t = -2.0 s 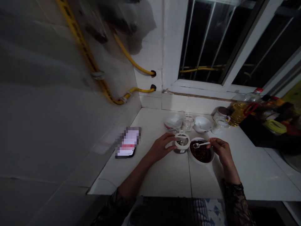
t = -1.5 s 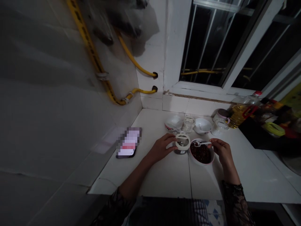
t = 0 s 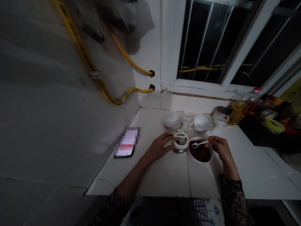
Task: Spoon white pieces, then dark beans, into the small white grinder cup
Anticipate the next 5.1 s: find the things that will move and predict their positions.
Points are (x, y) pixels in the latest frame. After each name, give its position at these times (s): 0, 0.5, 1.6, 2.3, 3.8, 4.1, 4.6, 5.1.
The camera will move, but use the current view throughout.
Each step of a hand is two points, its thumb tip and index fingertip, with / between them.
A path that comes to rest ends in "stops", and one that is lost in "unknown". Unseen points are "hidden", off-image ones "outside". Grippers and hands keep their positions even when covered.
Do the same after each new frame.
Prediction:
right hand: (207, 138)/(206, 140) (208, 137)/(207, 139) (204, 136)/(204, 140) (205, 137)/(205, 141) (199, 138)/(198, 142) (204, 137)/(204, 140) stops

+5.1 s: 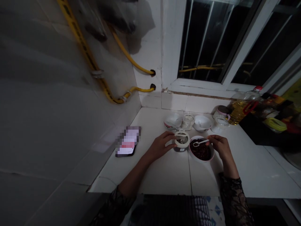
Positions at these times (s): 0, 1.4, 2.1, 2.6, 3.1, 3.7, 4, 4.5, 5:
small white plastic spoon: (201, 143) (201, 137) (201, 143) (202, 143) (203, 142) (189, 139) (201, 137) (200, 143) (202, 142)
right hand: (207, 137)/(207, 139) (209, 133)/(207, 136) (206, 137)/(205, 140) (206, 136)/(205, 140) (209, 137)/(208, 138) (196, 137)/(194, 138) (210, 133)/(208, 135) (205, 136)/(204, 140) (208, 136)/(208, 138)

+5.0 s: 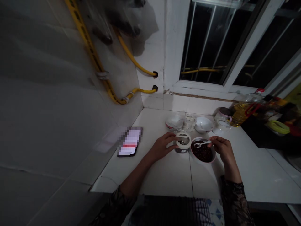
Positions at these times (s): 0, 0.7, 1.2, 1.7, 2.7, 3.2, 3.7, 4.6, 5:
small white plastic spoon: (203, 143) (190, 140) (199, 146) (203, 144) (200, 146) (204, 145) (190, 140) (203, 145) (204, 145)
right hand: (210, 138)/(209, 139) (198, 141)/(194, 142) (202, 140)/(202, 145) (209, 138)/(208, 140) (205, 139)/(204, 143) (210, 139)/(209, 141) (198, 139)/(195, 139) (209, 139)/(208, 141) (211, 138)/(210, 141)

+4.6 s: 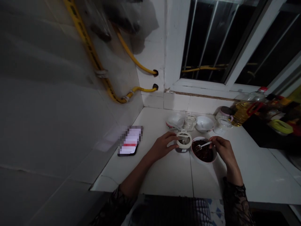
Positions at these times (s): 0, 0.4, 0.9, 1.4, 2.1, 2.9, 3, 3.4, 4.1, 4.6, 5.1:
small white plastic spoon: (204, 145) (205, 144) (205, 144) (202, 135) (203, 141) (203, 144) (203, 144) (204, 143) (199, 136) (201, 147) (203, 144)
right hand: (210, 138)/(209, 141) (212, 138)/(211, 140) (212, 138)/(211, 140) (211, 131)/(210, 133) (209, 135)/(207, 138) (210, 137)/(209, 139) (210, 137)/(209, 139) (211, 137)/(210, 139) (209, 135)/(206, 135) (206, 139)/(204, 143) (211, 137)/(210, 140)

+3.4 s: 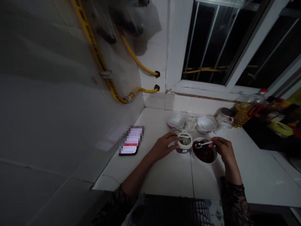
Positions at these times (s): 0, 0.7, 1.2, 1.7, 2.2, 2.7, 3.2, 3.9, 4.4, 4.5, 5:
small white plastic spoon: (204, 144) (200, 137) (202, 148) (204, 145) (205, 143) (191, 139) (201, 144) (204, 145) (203, 148) (202, 149) (204, 146)
right hand: (211, 138)/(211, 140) (210, 136)/(207, 136) (206, 140)/(204, 144) (211, 138)/(210, 141) (213, 137)/(212, 140) (201, 139)/(196, 139) (208, 139)/(205, 141) (210, 138)/(209, 141) (208, 142)/(207, 147) (207, 142)/(206, 146) (210, 141)/(209, 143)

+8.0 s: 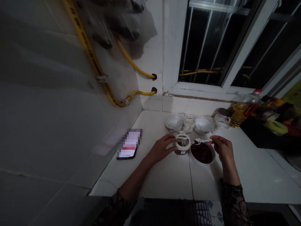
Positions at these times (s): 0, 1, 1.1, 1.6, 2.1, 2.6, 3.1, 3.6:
small white plastic spoon: (203, 141) (199, 149) (200, 148) (203, 147) (201, 150) (202, 149) (204, 144) (193, 140)
right hand: (211, 136)/(210, 138) (204, 142)/(203, 147) (204, 141)/(202, 146) (209, 140)/(208, 142) (207, 142)/(205, 146) (208, 142)/(207, 144) (211, 138)/(210, 141) (203, 140)/(198, 140)

